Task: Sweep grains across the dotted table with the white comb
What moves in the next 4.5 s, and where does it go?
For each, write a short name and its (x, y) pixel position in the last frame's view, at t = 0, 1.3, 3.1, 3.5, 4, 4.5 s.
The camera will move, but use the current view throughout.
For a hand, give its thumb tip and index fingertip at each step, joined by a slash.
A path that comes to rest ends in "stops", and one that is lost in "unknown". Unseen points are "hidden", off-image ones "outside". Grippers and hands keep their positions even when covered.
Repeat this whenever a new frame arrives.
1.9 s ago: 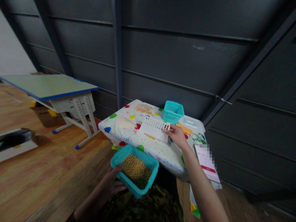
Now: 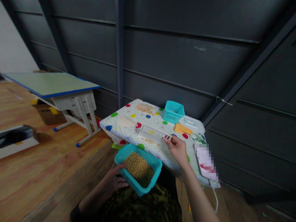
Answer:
white plastic comb: (154, 134) (169, 152) (160, 151) (157, 142) (149, 151) (166, 123)
right hand: (164, 138)/(167, 144) (182, 160)/(180, 160) (172, 158)/(170, 159) (168, 149)/(165, 149) (163, 159)/(159, 158) (171, 130)/(171, 127)

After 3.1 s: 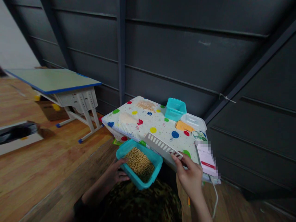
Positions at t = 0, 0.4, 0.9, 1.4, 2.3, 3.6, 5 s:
white plastic comb: (162, 148) (159, 139) (151, 148) (167, 120) (158, 110) (154, 109) (147, 106)
right hand: (174, 155)/(172, 155) (170, 146)/(167, 146) (165, 155)/(161, 154) (172, 127)/(172, 125) (163, 115)/(162, 111) (161, 111)/(161, 108) (153, 108)/(154, 106)

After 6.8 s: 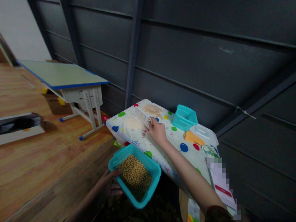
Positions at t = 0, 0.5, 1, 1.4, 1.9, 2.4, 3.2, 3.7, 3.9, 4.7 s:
white plastic comb: (142, 118) (158, 127) (143, 115) (149, 113) (140, 127) (140, 116) (140, 116) (140, 115) (134, 123) (149, 110)
right hand: (150, 124)/(147, 119) (162, 138)/(160, 130) (143, 126)/(142, 118) (153, 118)/(153, 116) (148, 127)/(151, 125) (147, 117)/(150, 115) (149, 118)/(150, 119) (148, 118)/(149, 120) (140, 124)/(143, 125) (151, 111)/(151, 109)

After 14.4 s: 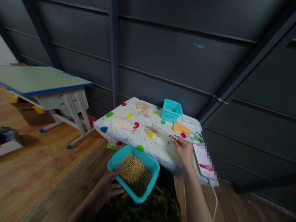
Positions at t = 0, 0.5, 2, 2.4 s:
white plastic comb: (161, 133) (161, 138) (148, 151) (161, 142)
right hand: (171, 137)/(169, 137) (171, 148)/(167, 145) (157, 174)/(150, 164) (170, 155)/(166, 149)

